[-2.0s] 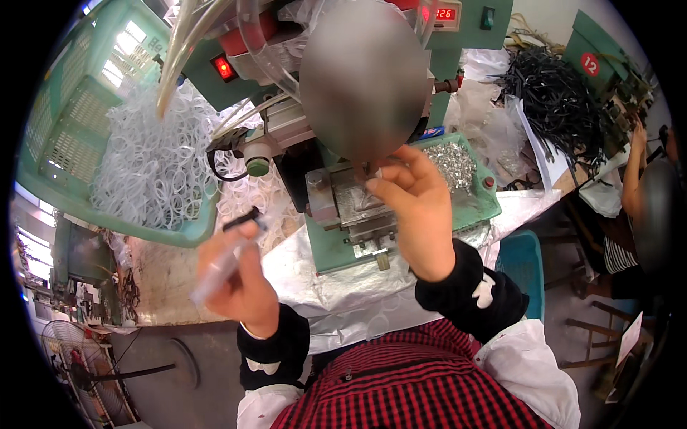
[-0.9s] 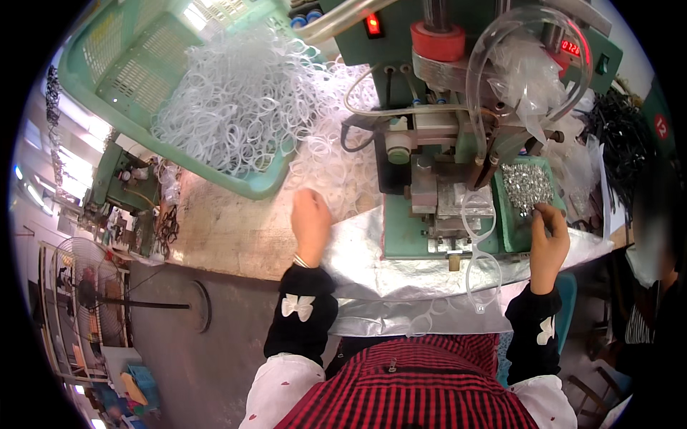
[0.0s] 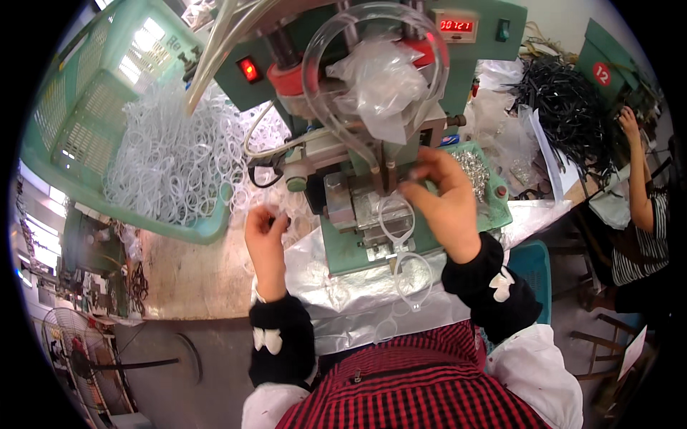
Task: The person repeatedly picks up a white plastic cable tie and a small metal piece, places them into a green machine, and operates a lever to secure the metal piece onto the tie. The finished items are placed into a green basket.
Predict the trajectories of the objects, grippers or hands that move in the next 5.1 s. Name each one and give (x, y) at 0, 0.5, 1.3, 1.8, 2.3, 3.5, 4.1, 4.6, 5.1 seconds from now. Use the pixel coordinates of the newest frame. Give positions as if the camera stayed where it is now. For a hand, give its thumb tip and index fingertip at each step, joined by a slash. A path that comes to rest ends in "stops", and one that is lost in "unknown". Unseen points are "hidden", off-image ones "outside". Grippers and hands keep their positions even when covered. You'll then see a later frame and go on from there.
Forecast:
clear plastic eyeglass frame: hidden (278, 202) (407, 248) (407, 248) (407, 248) hidden hidden hidden hidden
clear plastic eyeglass frame: hidden hidden hidden hidden (287, 267) (403, 247) stops
left hand: (281, 215)/(273, 207) (292, 212)/(276, 199) (262, 252)/(247, 248) (224, 173)/(221, 168) (257, 238)/(256, 223) (399, 230)/(419, 248) (271, 210)/(268, 208) (251, 214)/(245, 205) (276, 242)/(264, 248)
right hand: (410, 189)/(415, 158) (397, 211)/(411, 165) (477, 202)/(479, 197) (461, 186)/(460, 178) (465, 216)/(464, 202) (480, 199)/(483, 181) (464, 180)/(463, 175) (463, 188)/(461, 181) (433, 187)/(431, 177)

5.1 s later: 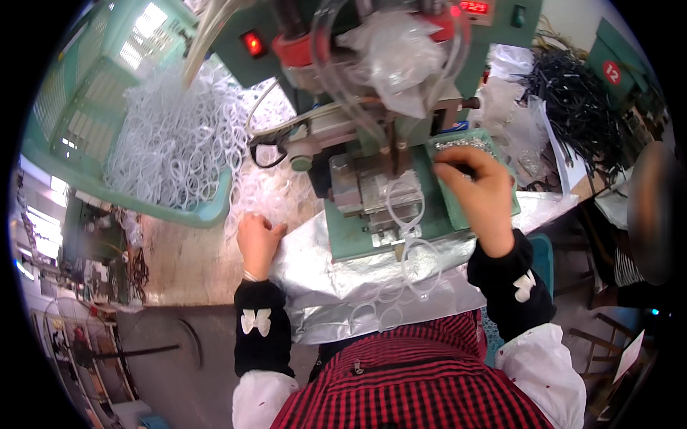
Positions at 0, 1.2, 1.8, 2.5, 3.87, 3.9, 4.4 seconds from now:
left hand: (279, 224)/(266, 230) (407, 211)/(430, 233) (202, 227)/(205, 225) (225, 198)/(220, 198) (359, 272)/(366, 268) (336, 276)/(340, 271) (239, 215)/(238, 214)
right hand: (443, 170)/(441, 161) (477, 144)/(481, 141) (478, 152)/(476, 145) (432, 174)/(432, 154) (452, 158)/(454, 157) (460, 163)/(461, 160) (470, 163)/(468, 154)

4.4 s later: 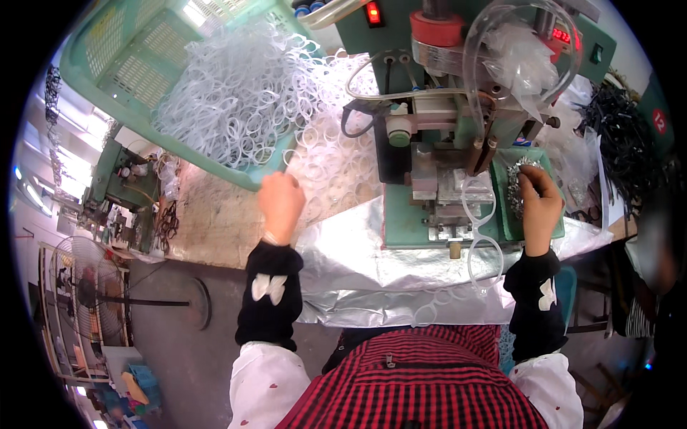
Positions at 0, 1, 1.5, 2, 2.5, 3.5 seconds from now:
clear plastic eyeglass frame: hidden (333, 182) (484, 244) (479, 230) stops
left hand: (291, 187)/(290, 186) (335, 176)/(353, 163) (476, 221)/(494, 254) (467, 227)/(486, 250) (272, 166)/(268, 169) (305, 169)/(306, 170)
right hand: (527, 180)/(526, 171) (480, 176)/(491, 149) (519, 186)/(527, 171) (515, 183)/(517, 175) (532, 182)/(535, 177) (482, 176)/(497, 144)

